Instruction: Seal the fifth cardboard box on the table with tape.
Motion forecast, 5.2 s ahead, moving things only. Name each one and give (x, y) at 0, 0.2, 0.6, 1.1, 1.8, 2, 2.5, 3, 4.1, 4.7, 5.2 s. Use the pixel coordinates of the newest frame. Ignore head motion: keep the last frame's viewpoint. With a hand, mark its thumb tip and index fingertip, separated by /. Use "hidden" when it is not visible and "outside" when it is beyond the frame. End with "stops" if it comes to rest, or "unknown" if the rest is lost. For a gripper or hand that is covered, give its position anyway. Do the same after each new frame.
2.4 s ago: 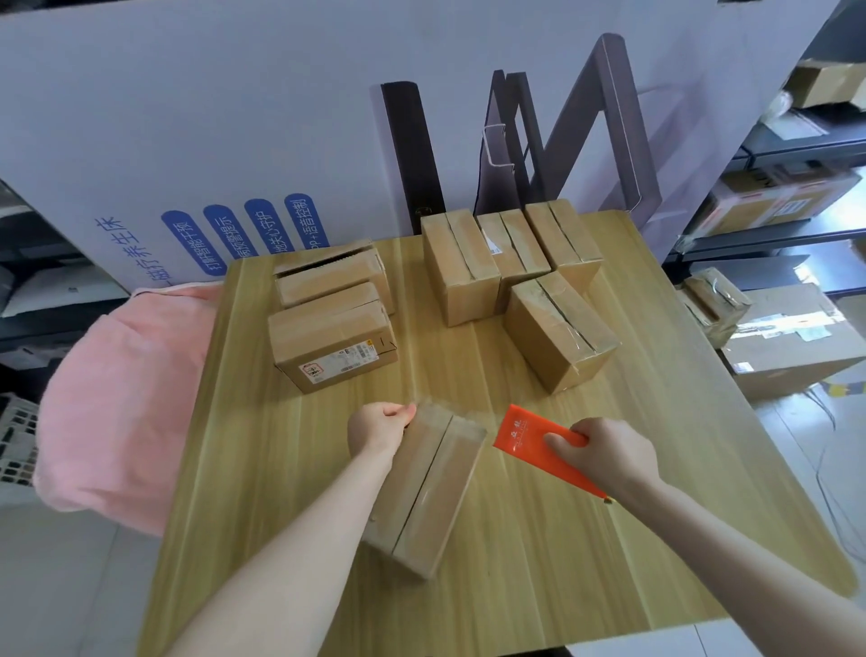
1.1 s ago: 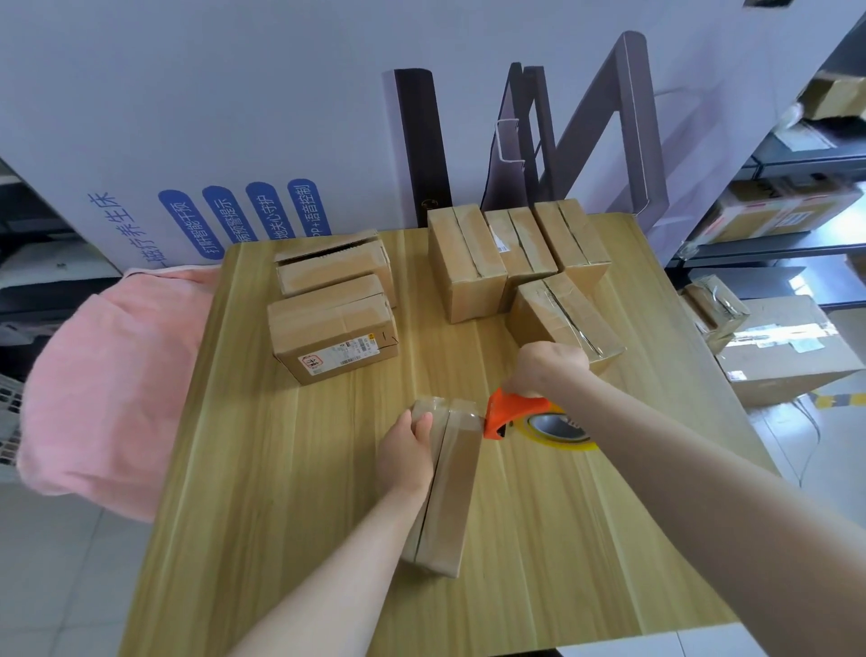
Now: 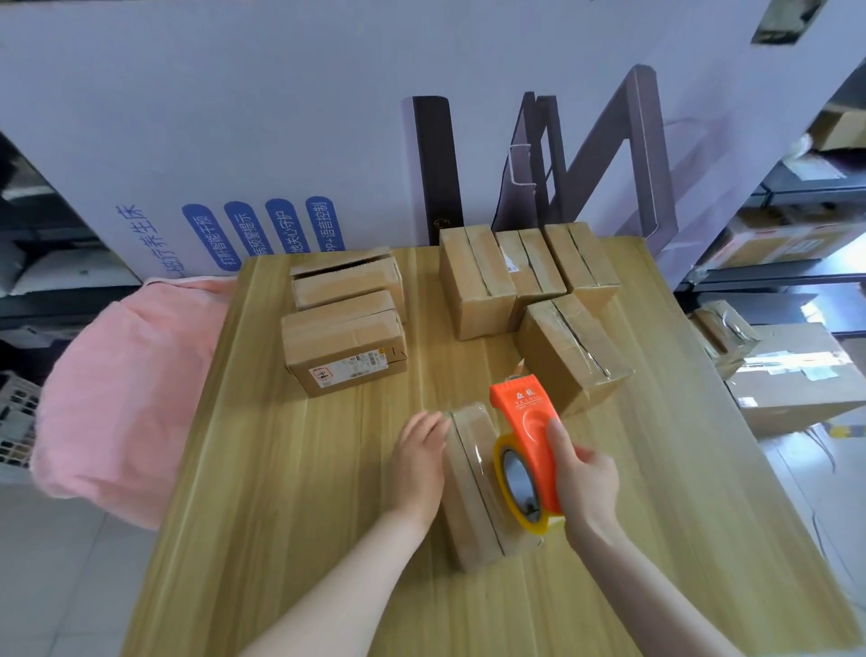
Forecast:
orange tape dispenser: (528, 454) (530, 454) (526, 451) (532, 452) (521, 447) (521, 442) (573, 445) (544, 450) (494, 448) (560, 461) (546, 458)
small cardboard box: (480, 488) (483, 486) (479, 489) (477, 488) (471, 497) (480, 502) (436, 473) (421, 466) (428, 504) stops
left hand: (436, 437)/(439, 407) (445, 444)/(455, 399) (445, 443)/(470, 412) (439, 429)/(412, 389) (414, 445)/(415, 418) (432, 439)/(439, 385) (408, 419)/(398, 443) (388, 420)/(384, 445) (442, 382)/(448, 392) (434, 385)/(441, 383) (492, 385)/(486, 412)
right hand: (552, 419)/(549, 468) (556, 422)/(552, 470) (553, 418)/(549, 468) (561, 419)/(549, 465) (548, 411)/(539, 456) (546, 409)/(539, 456) (599, 418)/(586, 467) (562, 421)/(558, 463) (507, 432)/(524, 460) (575, 440)/(569, 469) (563, 439)/(558, 461)

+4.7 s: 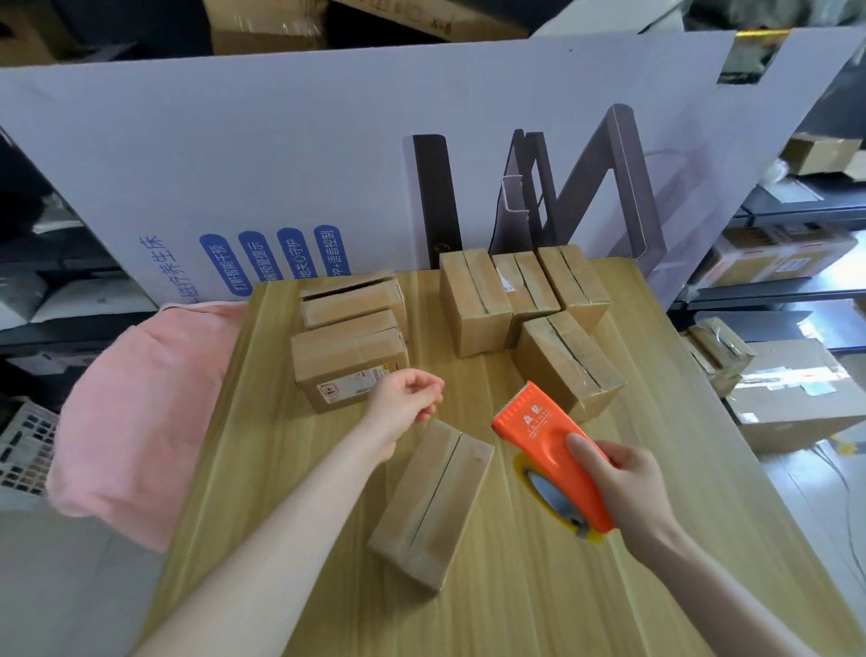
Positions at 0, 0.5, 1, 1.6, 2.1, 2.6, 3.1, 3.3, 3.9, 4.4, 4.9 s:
orange tape dispenser: (552, 459) (539, 456) (536, 463) (571, 473) (526, 472) (520, 450) (549, 419) (530, 442) stops
small cardboard box: (432, 505) (432, 505) (432, 505) (432, 505) (434, 503) (444, 504) (483, 485) (479, 483) (486, 494) (488, 492) (480, 492)
left hand: (435, 394)/(442, 391) (487, 390)/(483, 416) (396, 384)/(400, 377) (422, 410)/(423, 414) (411, 418)/(392, 413) (431, 423)/(423, 433) (422, 442)/(422, 453) (424, 441)/(400, 437) (451, 438)/(468, 410) (445, 441)/(442, 413) (435, 451)/(398, 448)
right hand: (565, 439)/(561, 467) (554, 438)/(549, 459) (544, 447)/(551, 468) (575, 452)/(598, 475) (530, 451)/(557, 473) (520, 428)/(529, 443) (569, 396)/(571, 439) (555, 416)/(552, 463) (547, 416)/(547, 462) (552, 415)/(544, 459) (551, 412)/(539, 457)

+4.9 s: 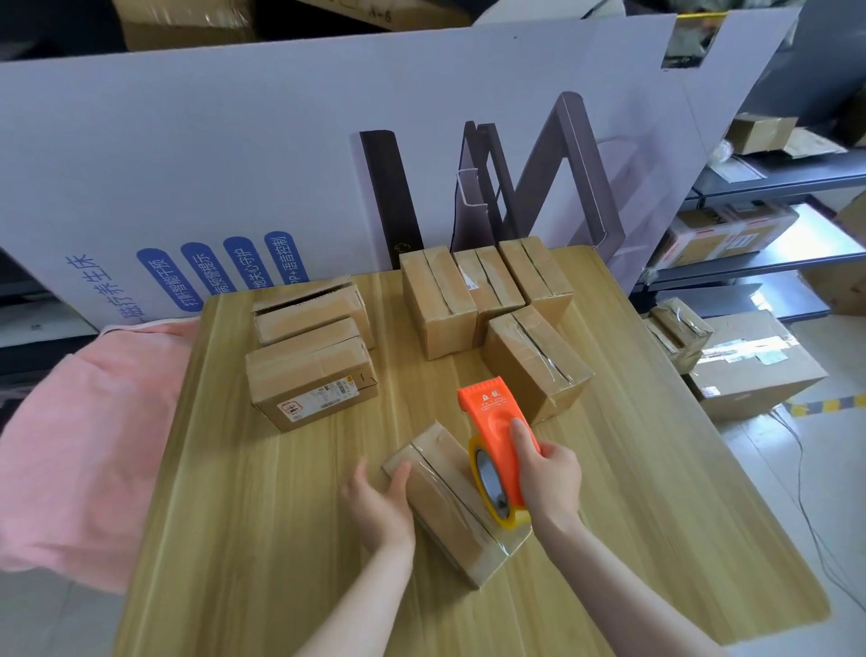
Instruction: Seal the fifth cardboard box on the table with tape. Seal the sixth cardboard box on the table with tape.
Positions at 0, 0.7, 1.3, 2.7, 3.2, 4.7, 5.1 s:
orange tape dispenser: (497, 450) (539, 420) (541, 372) (451, 410) (436, 428) (423, 462) (422, 459)
small cardboard box: (453, 505) (471, 477) (491, 371) stops
small cardboard box with white label: (311, 374) (311, 374) (311, 374) (390, 484) stops
left hand: (405, 464)/(367, 464) (443, 456)/(428, 459) (461, 348)/(438, 349) (383, 428)/(383, 429) (386, 385)/(381, 390) (294, 465)/(299, 472) (313, 474)/(325, 469)
right hand: (519, 416)/(510, 463) (563, 396)/(554, 439) (562, 344)/(553, 380) (461, 378)/(475, 422) (445, 405)/(452, 438) (419, 440)/(455, 443) (420, 435)/(449, 436)

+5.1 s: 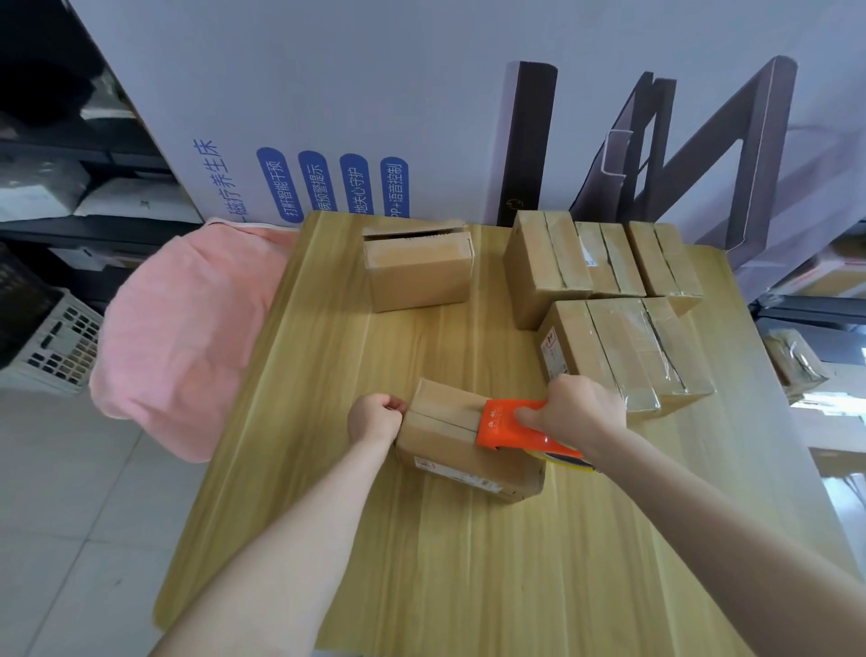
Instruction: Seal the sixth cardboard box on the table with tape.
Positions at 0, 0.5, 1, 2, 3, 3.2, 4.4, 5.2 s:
orange tape dispenser: (524, 429) (526, 429) (534, 431) (593, 466) (593, 465) (564, 481) (629, 440) (588, 433)
small cardboard box with white label: (470, 442) (473, 442) (473, 448) (480, 442) (475, 442) (470, 451) (465, 496) (465, 496)
left hand: (396, 411)/(409, 410) (416, 398)/(424, 412) (476, 388)/(476, 407) (483, 386)/(468, 405) (517, 423)/(492, 410) (504, 430)/(477, 417) (574, 353)/(583, 384) (525, 359)/(538, 370)
right hand: (525, 404)/(560, 415) (525, 405)/(559, 417) (533, 411)/(572, 425) (589, 445)/(623, 458) (584, 427)/(598, 432) (563, 463)/(574, 474) (651, 425)/(643, 439) (609, 423)/(613, 447)

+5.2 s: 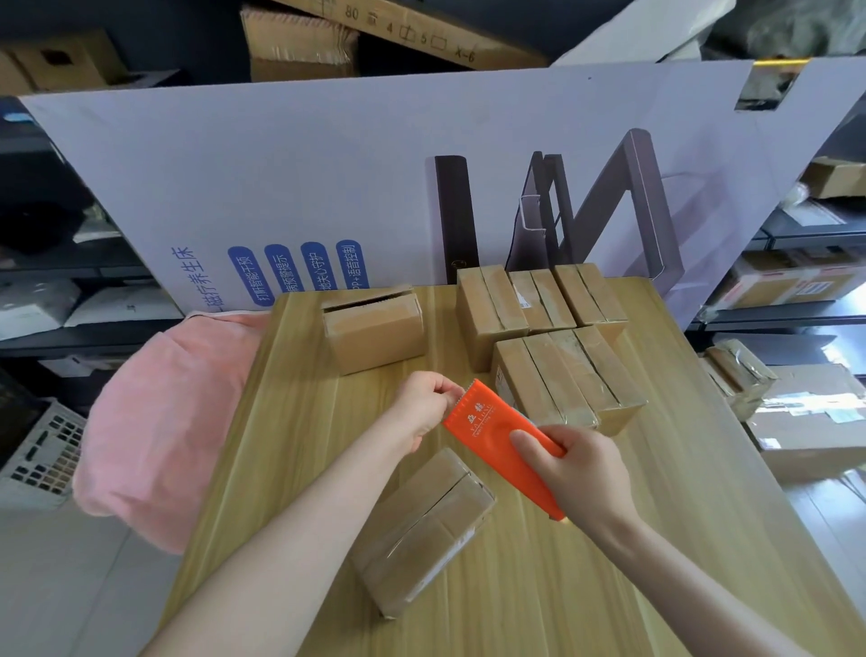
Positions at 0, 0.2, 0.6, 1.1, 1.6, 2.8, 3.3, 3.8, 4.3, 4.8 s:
orange tape dispenser: (503, 446) (525, 469) (570, 545) (529, 532) (517, 493) (510, 452) stops
small cardboard box with white label: (421, 532) (421, 532) (421, 532) (421, 532) (426, 533) (474, 504) (467, 503) stops
left hand: (455, 393)/(464, 400) (448, 389)/(453, 396) (439, 424)/(439, 430) (437, 439)/(438, 439) (422, 455)/(422, 481) (424, 467)/(431, 425) (423, 453)/(450, 438) (412, 453)/(408, 432) (407, 464)/(399, 463) (402, 461)/(397, 452)
right hand: (515, 434)/(527, 456) (535, 455)/(552, 478) (582, 525)/(597, 556) (538, 510)/(565, 547) (527, 474)/(553, 500) (529, 418)/(528, 457) (524, 418)/(530, 465) stops

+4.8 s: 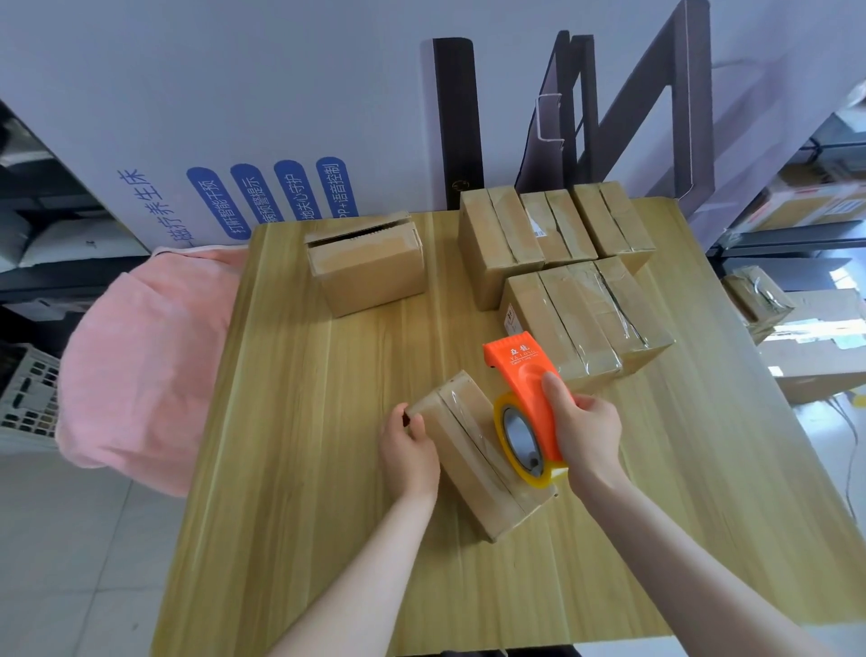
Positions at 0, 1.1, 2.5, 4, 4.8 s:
orange tape dispenser: (525, 406) (556, 392) (524, 396) (537, 444) (529, 425)
small cardboard box with white label: (478, 455) (431, 441) (427, 486) (429, 463) (452, 465)
left hand: (409, 414)/(402, 403) (401, 407)/(407, 386) (471, 342)/(469, 344) (429, 374)/(415, 362) (442, 389)/(419, 386)
right hand: (550, 373)/(551, 418) (582, 362)/(578, 414) (539, 379)/(537, 403) (545, 425)/(568, 451) (539, 404)/(562, 434)

